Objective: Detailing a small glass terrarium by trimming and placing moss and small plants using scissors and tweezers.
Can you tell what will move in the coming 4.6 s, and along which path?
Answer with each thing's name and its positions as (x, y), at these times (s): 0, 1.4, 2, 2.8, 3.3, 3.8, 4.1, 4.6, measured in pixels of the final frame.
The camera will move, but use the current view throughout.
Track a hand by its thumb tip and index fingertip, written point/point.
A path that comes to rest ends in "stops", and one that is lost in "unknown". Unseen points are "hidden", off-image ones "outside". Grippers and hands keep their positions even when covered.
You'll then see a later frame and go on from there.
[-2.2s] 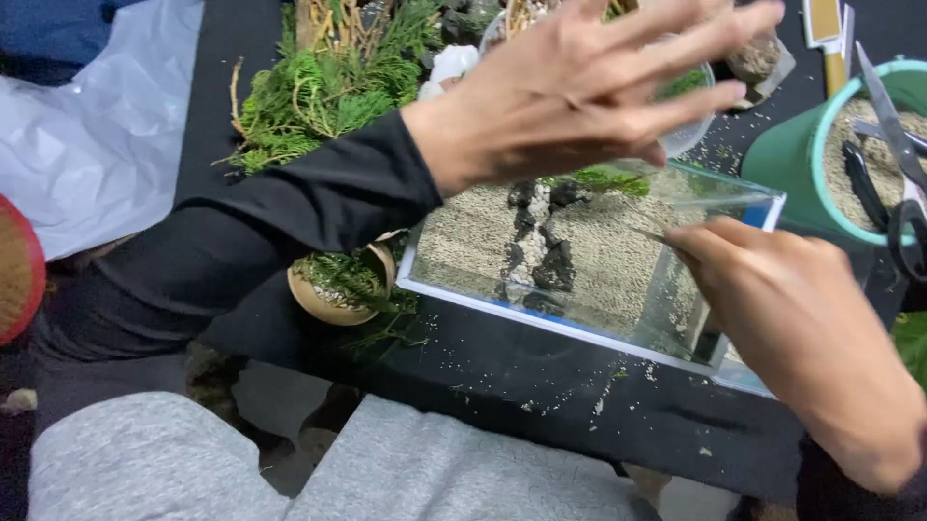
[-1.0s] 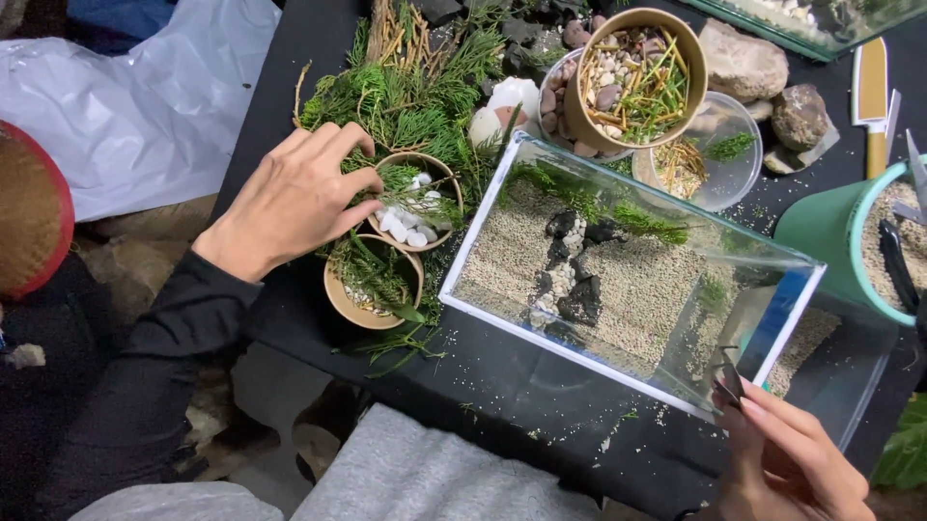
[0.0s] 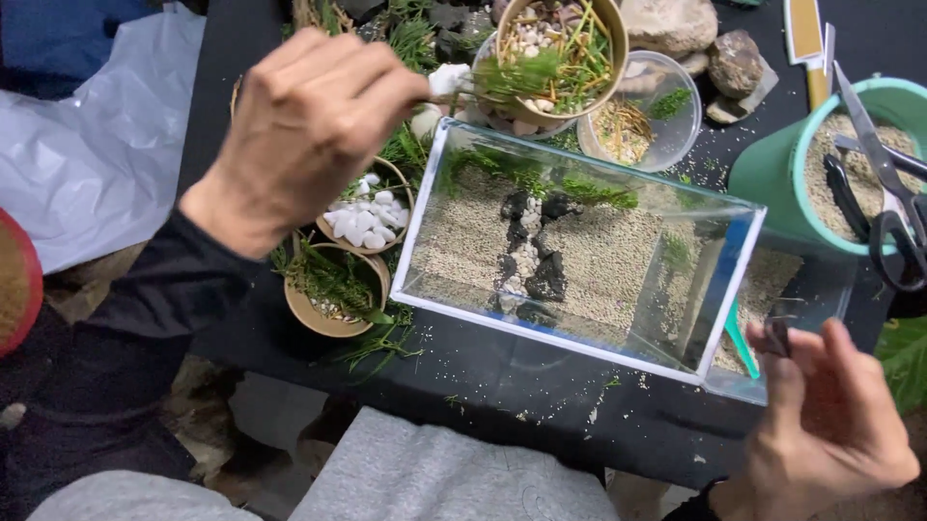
metal tweezers: (778, 336) (718, 260) (721, 243) (728, 260) (726, 252) (726, 254) (726, 256) (716, 246)
feathery green conifer sprig: (519, 75) (736, 232) (562, 50) (400, 162) (396, 175) stops
dark green branching conifer sprig: hidden hidden hidden hidden (291, 174) (298, 168) (289, 160) (328, 120)
left hand: (428, 100)/(418, 89) (648, 230)/(638, 228) (434, 15)/(442, 66) (355, 210)/(351, 192) (249, 192)/(243, 155) (247, 170)/(242, 161) (241, 150)/(232, 144) (281, 132)/(275, 114)
right hand: (782, 346)/(833, 319) (748, 273)/(732, 250) (740, 265)/(738, 231) (742, 277)/(739, 241) stops

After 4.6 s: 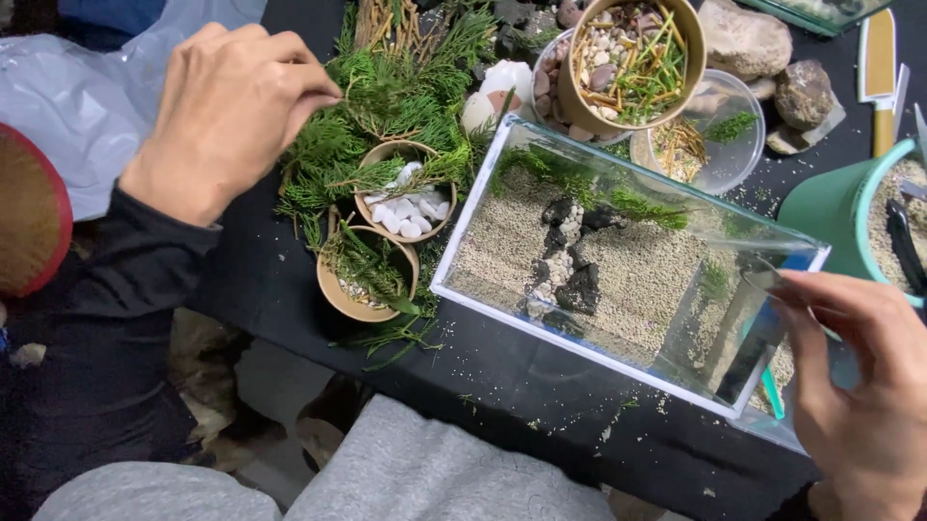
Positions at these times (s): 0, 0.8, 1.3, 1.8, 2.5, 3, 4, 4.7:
metal tweezers: (768, 278) (718, 186) (688, 60) (831, 200) (839, 277) (814, 290) (806, 260) (854, 169)
dark green branching conifer sprig: (382, 101) (563, 62) (587, 82) (715, 192) (701, 243) (705, 242) (716, 231) (718, 161)
left hand: (334, 108)/(331, 89) (495, 32)/(477, 56) (525, 53)/(501, 72) (671, 213)/(659, 162) (681, 234)/(662, 231) (680, 222)/(666, 226) (704, 282)/(685, 220) (698, 202)/(663, 174)
right hand: (789, 310)/(792, 276) (676, 204)/(717, 146) (624, 88)/(645, 92) (768, 211)/(778, 191) (829, 286)/(812, 206) (812, 289)/(785, 255) (805, 266)/(784, 229) (829, 170)/(833, 125)

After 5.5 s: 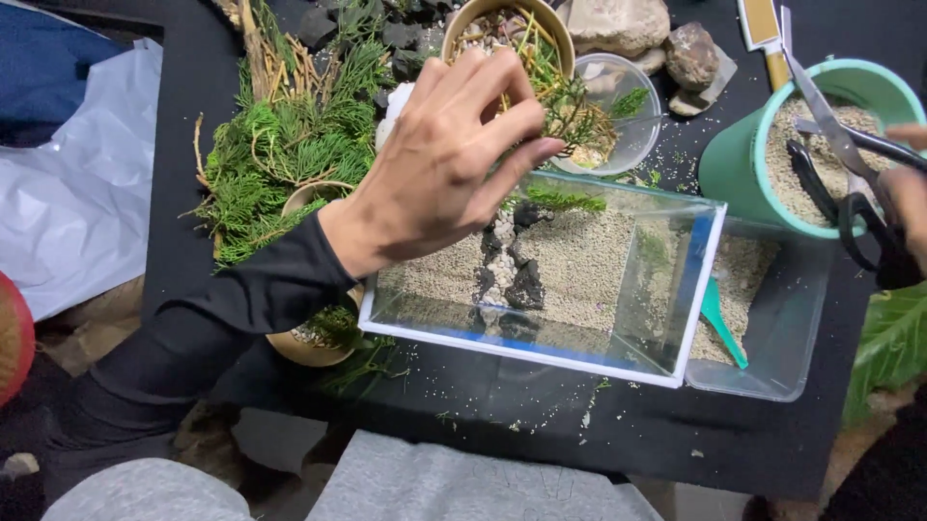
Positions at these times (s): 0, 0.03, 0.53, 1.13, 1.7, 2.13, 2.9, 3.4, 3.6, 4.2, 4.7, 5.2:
black-handled scissors: (855, 165) (855, 165) (858, 165) (707, 119) (624, 128) stops
black-handled cutting pliers: (823, 151) (823, 151) (823, 151) (823, 151) (823, 151) (826, 144) (839, 136) (875, 101) (787, 104) (598, 116) (591, 114) (585, 112)
dark green branching conifer sprig: (571, 113) (569, 111) (564, 114) (560, 112) (560, 116) (559, 113) (556, 111) (553, 107) (548, 92) (535, 66) stops
left hand: (549, 144)/(522, 137) (549, 143)/(523, 136) (545, 143)/(521, 136) (543, 137)/(519, 132) (542, 138)/(518, 134) (544, 138)/(520, 133) (539, 134)/(517, 134) (539, 134)/(513, 135) (538, 127)/(514, 125) (526, 94)/(503, 99) stops

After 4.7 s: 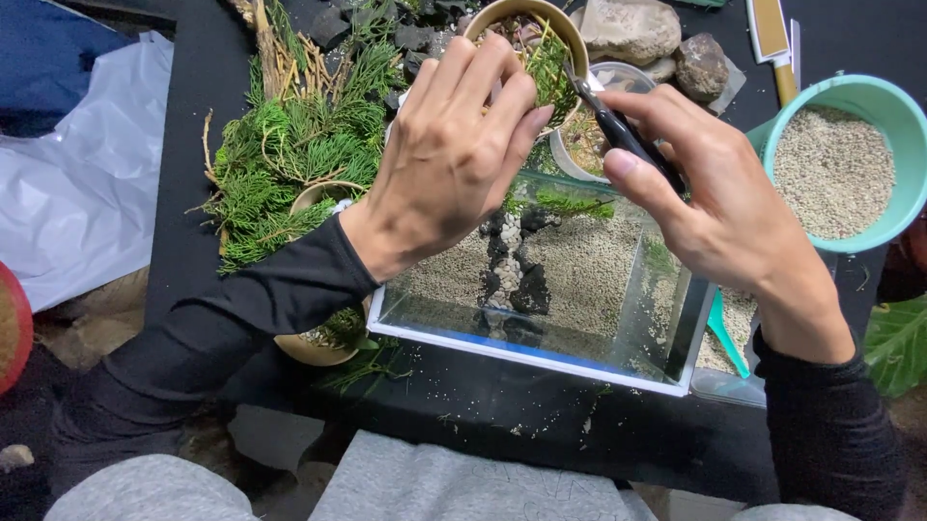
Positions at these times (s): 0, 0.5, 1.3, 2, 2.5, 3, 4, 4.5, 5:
black-handled cutting pliers: (618, 127) (611, 125) (598, 112) (644, 75) (793, 96) (821, 168) (913, 219) stops
dark green branching conifer sprig: (549, 72) (549, 70) (544, 69) (550, 63) (560, 73) (577, 106) (601, 136) stops
left hand: (544, 105)/(519, 104) (545, 104)/(518, 106) (549, 108)/(514, 110) (546, 96)/(517, 102) (551, 105)/(520, 103) (564, 120)/(532, 112) (571, 165)/(554, 124) (559, 159)/(536, 142) (566, 171)/(540, 136)
right hand: (607, 157)/(591, 95) (605, 152)/(589, 93) (606, 135)/(579, 91) (649, 96)/(610, 81) (767, 110)/outside (785, 192)/(843, 143) (626, 133)/(638, 122) (646, 113)/(643, 83) (626, 126)/(645, 85)

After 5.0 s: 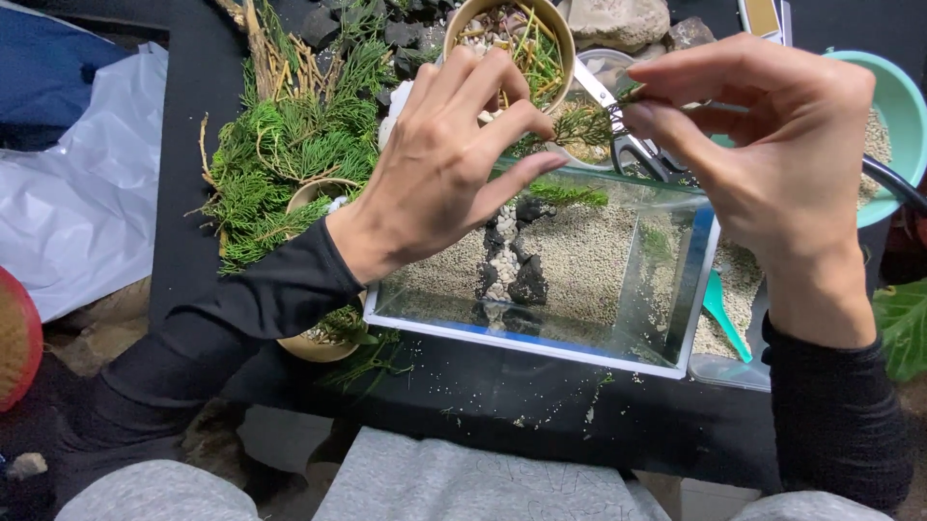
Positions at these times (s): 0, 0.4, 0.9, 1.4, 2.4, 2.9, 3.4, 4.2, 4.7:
metal tweezers: hidden hidden hidden (661, 94) (615, 147) (665, 126) (723, 175) (707, 176) (705, 221)
dark green branching conifer sprig: (587, 123) (583, 123) (579, 124) (570, 122) (586, 167) (589, 156) (589, 151) (591, 153) (612, 209)
left hand: (560, 159)/(533, 124) (541, 141)/(524, 130) (531, 137)/(511, 135) (523, 142)/(508, 137) (541, 172)/(530, 158) (541, 164)/(522, 159) (544, 158)/(519, 153) (544, 160)/(519, 153) (564, 222)/(551, 168)
right hand: (617, 111)/(634, 69) (640, 88)/(662, 54) (677, 96)/(671, 92) (687, 80)/(682, 84) (655, 175)/(659, 151) (649, 135)/(638, 119) (692, 182)/(683, 154) (671, 181)/(655, 158) (711, 225)/(697, 208)

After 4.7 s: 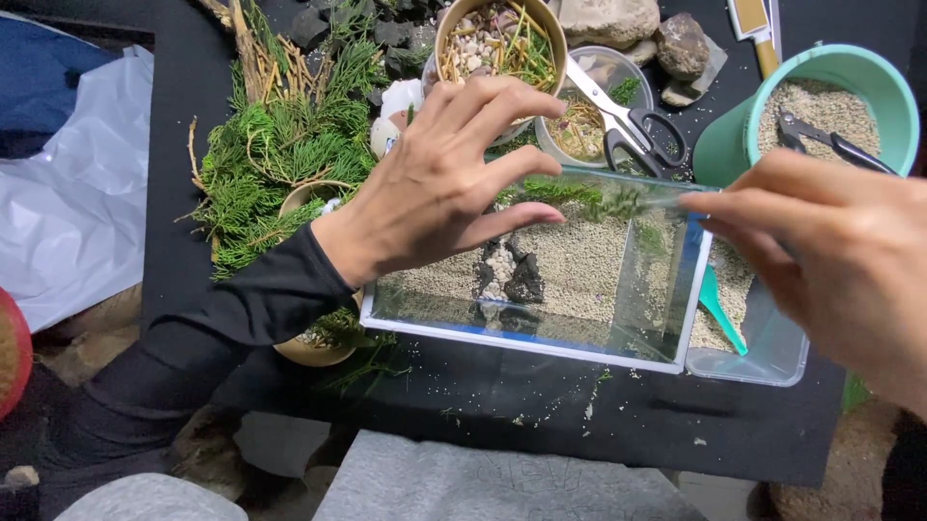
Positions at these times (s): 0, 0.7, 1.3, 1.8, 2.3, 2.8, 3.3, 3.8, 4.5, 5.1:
left hand: (558, 220)/(544, 166) (564, 192)/(549, 200) (556, 195)/(545, 204) (552, 192)/(562, 196) (546, 194)/(548, 202) (578, 183)/(576, 182) (579, 191)/(573, 199) (581, 188)/(575, 195) (584, 183)/(570, 194) (579, 178)/(585, 181)
right hand: (705, 220)/(690, 203) (682, 231)/(663, 229) (672, 230)/(658, 232) (667, 228)/(657, 237) (658, 226)/(660, 230) (659, 233)/(662, 241) (675, 243)/(672, 244) (677, 235)/(669, 238) (667, 239)/(674, 242) (658, 224)/(666, 236)

